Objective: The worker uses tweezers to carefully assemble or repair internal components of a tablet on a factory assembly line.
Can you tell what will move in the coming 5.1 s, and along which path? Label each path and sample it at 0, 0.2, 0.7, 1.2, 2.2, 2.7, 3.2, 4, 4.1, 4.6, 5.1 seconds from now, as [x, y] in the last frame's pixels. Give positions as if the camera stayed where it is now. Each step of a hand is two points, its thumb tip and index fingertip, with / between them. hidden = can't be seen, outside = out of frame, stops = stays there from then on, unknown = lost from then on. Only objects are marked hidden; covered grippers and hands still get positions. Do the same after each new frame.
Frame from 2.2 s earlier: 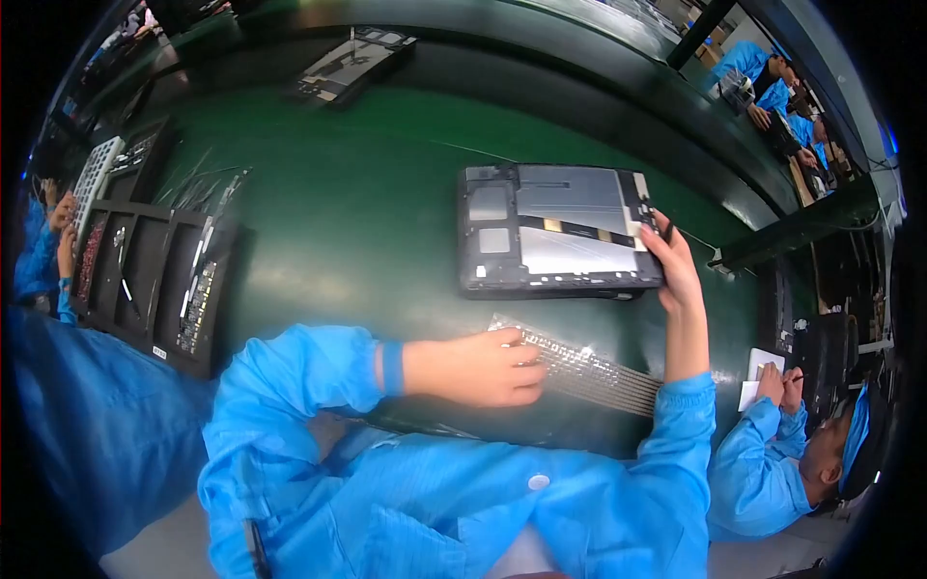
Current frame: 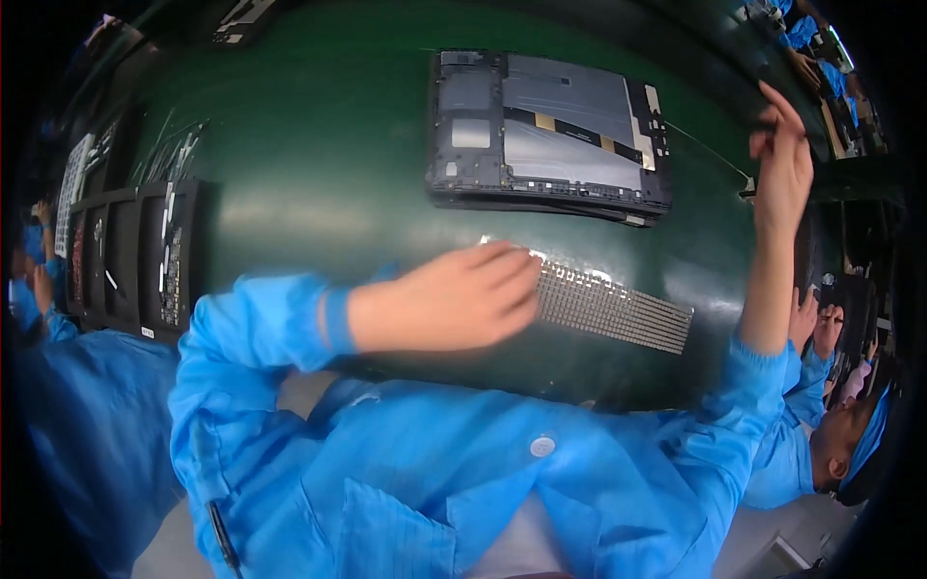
black tweezers: [765, 124] [699, 247] [589, 248] [589, 274] [625, 233] [583, 261] [626, 203] [591, 259] [589, 260] [654, 237] [686, 212]
left hand: [505, 329]/[517, 306] [500, 341]/[545, 286] [504, 351]/[538, 282] [501, 349]/[532, 279] [503, 334]/[528, 278] [500, 334]/[525, 278] [501, 334]/[525, 280] [496, 335]/[526, 278] stops
right hand: [789, 118]/[766, 89] [673, 249]/[669, 230] [570, 258]/[576, 237] [559, 280]/[567, 258] [603, 239]/[618, 215] [564, 270]/[570, 249] [611, 210]/[620, 187] [572, 270]/[579, 247] [570, 271]/[577, 248] [628, 242]/[639, 225] [670, 214]/[678, 199]

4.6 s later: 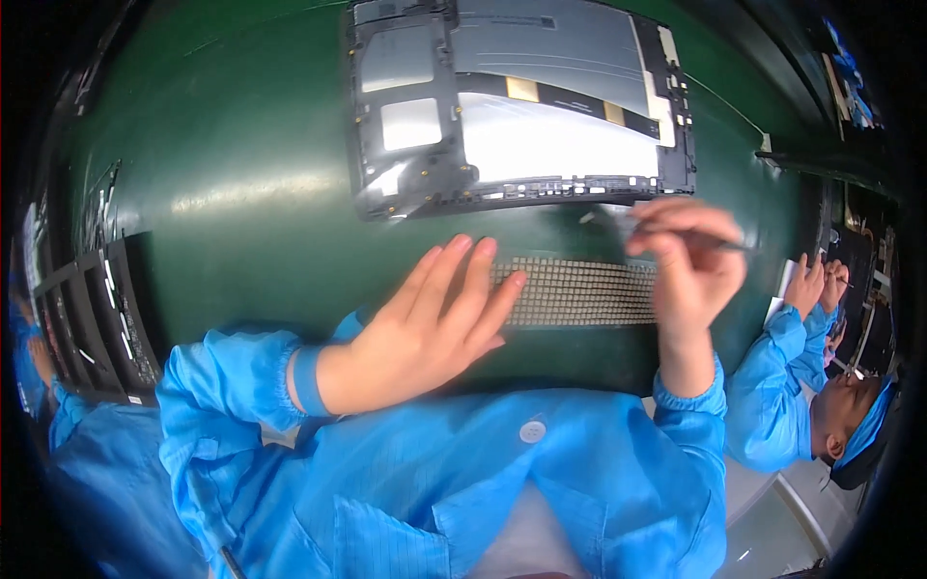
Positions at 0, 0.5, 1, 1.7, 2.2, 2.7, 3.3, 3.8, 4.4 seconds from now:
black tweezers: [678, 233] [716, 195] [597, 253] [731, 192] [726, 187] [609, 260] [612, 272] outside outside
left hand: [488, 337]/[514, 276] [487, 336]/[517, 278] [486, 338]/[517, 277] [492, 333]/[523, 276] [495, 331]/[524, 275] [504, 334]/[545, 279] [512, 332]/[547, 277] [509, 339]/[511, 303] [511, 292]/[531, 252]
right hand: [645, 237]/[660, 216] [695, 194]/[706, 177] [567, 264]/[570, 238] [716, 196]/[726, 177] [707, 189]/[722, 173] [582, 274]/[589, 245] [584, 281]/[590, 263] outside outside

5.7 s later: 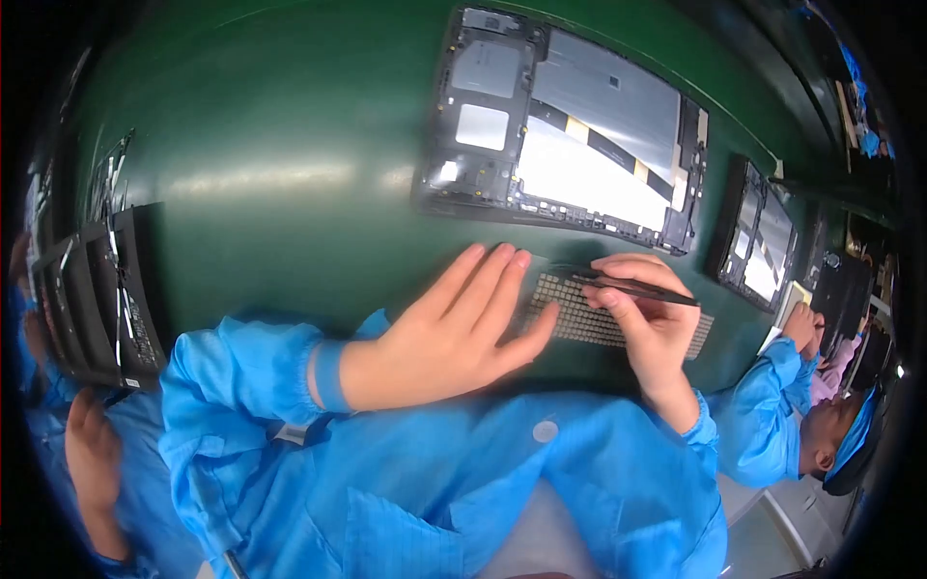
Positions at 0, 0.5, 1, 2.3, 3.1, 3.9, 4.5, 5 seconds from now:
black tweezers: [629, 287] [611, 284] [643, 224] [632, 296] [664, 275] [665, 283] [702, 256] [632, 289]
left hand: [519, 356]/[542, 302] [517, 347]/[542, 292] [517, 349]/[533, 296] [515, 339]/[542, 297] stops
right hand: [600, 297]/[607, 268] [583, 292]/[593, 268] [611, 227]/[614, 203] [597, 299]/[605, 280] [629, 282]/[642, 259] [649, 285]/[659, 270] [683, 252]/[693, 234] [607, 297]/[614, 275]

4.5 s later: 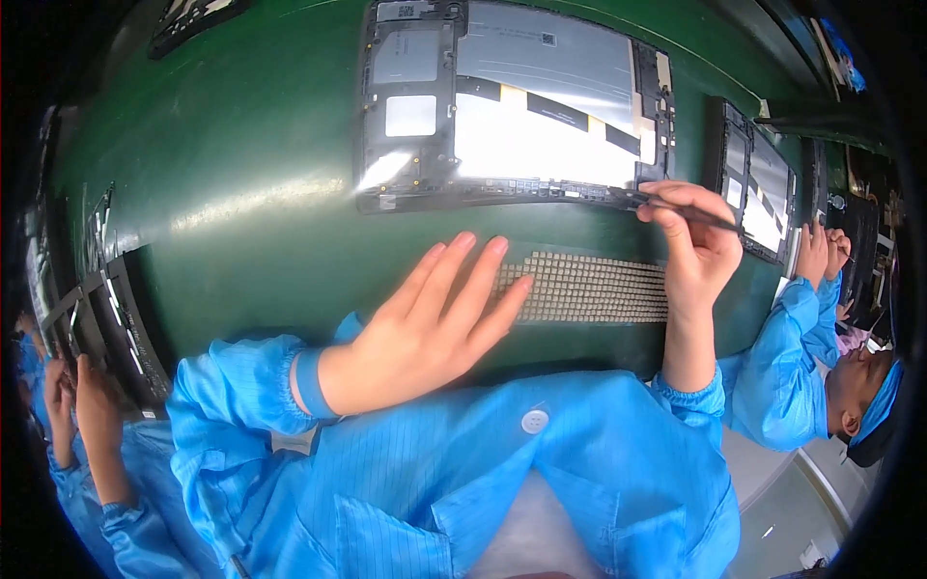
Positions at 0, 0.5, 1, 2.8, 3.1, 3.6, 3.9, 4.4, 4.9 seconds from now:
open tablet chassis with flex cable: [519, 104] [519, 104] [519, 104] [519, 104] [519, 104] [519, 104] [527, 92] outside [130, 89]
open tablet chassis with flex cable: [755, 182] [755, 182] [755, 182] [755, 182] [755, 182] [755, 182] [753, 182] [713, 157] [525, 77]
black tweezers: [681, 210] [608, 258] [661, 250] [594, 2] outside outside [803, 172] [776, 201] [686, 86]
left hand: [494, 324]/[524, 276] [494, 325]/[525, 275] [495, 323]/[529, 275] [491, 328]/[510, 290] [487, 331]/[503, 293] [506, 321]/[521, 280] [653, 233]/[679, 209] [324, 33]/[318, 23] [471, 360]/[506, 309]
right hand: [659, 209]/[667, 188] [581, 269]/[586, 245] [641, 255]/[649, 235] [578, 27]/[572, 12] outside outside [796, 158]/[798, 152] [762, 195]/[775, 188] [653, 77]/[692, 56]

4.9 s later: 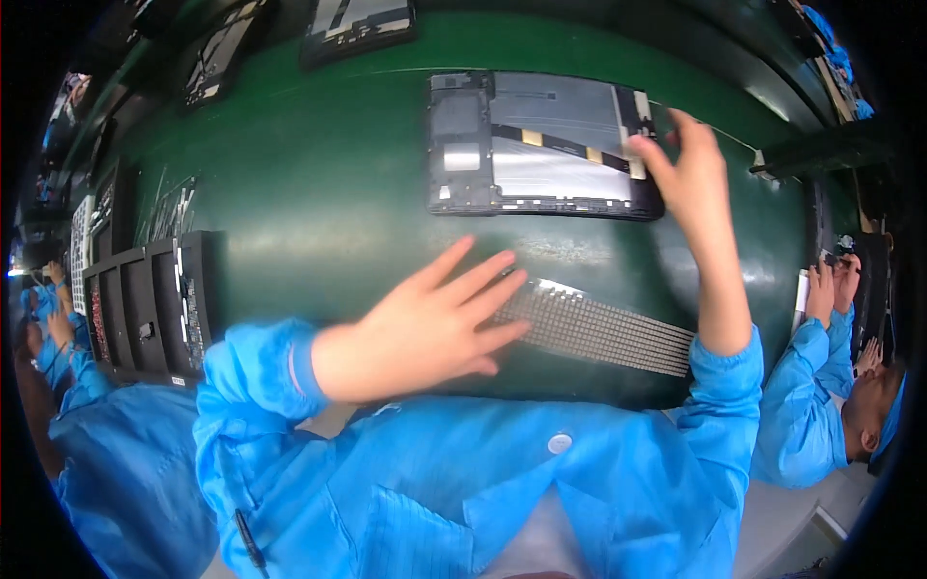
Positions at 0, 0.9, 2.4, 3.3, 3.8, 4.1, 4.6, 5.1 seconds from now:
black tweezers: [669, 142] [593, 271] [592, 277] [607, 190] [603, 214] [606, 216] [606, 216] [587, 282]
left hand: [486, 369]/[518, 324] [502, 368]/[553, 309] [507, 348]/[539, 305] [506, 343]/[527, 307] stops
right hand: [640, 137]/[674, 115] [570, 286]/[570, 262] [567, 294]/[569, 271] [585, 202]/[584, 183] [576, 219]/[577, 197] [577, 227]/[582, 204] [575, 226]/[581, 206] [564, 295]/[566, 273]

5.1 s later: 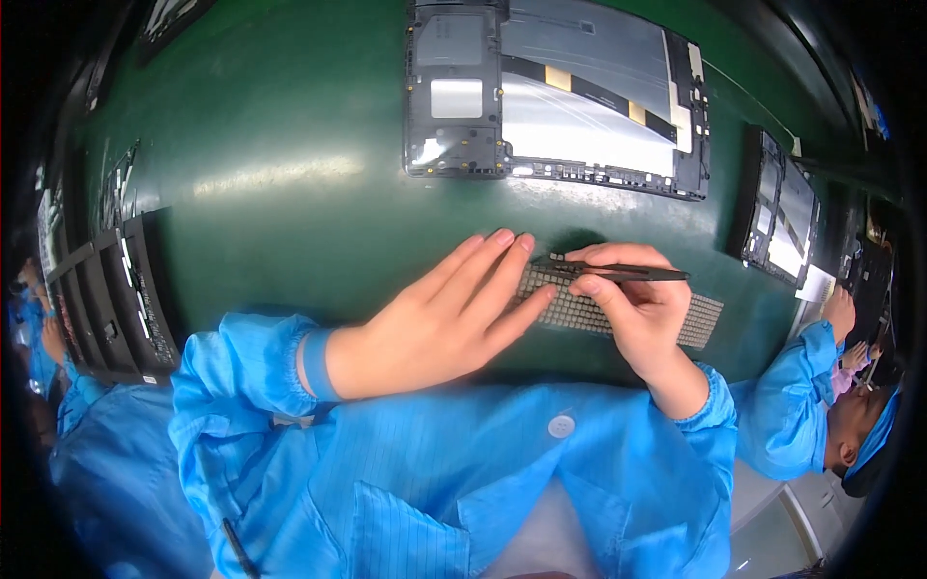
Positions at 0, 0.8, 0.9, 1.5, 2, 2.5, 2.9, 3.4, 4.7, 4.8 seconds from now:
black tweezers: [614, 271] [728, 194] [728, 191] [728, 229] [617, 265] [741, 205] [736, 196] [671, 263] [620, 278] [620, 285]
right hand: [584, 282]/[589, 256] [709, 196]/[713, 177] [707, 191]/[713, 173] [693, 222]/[708, 207] [582, 276]/[588, 252] [724, 202]/[730, 186] [717, 195]/[723, 179] [634, 266]/[643, 241] [590, 287]/[596, 265] [588, 289]/[594, 269]

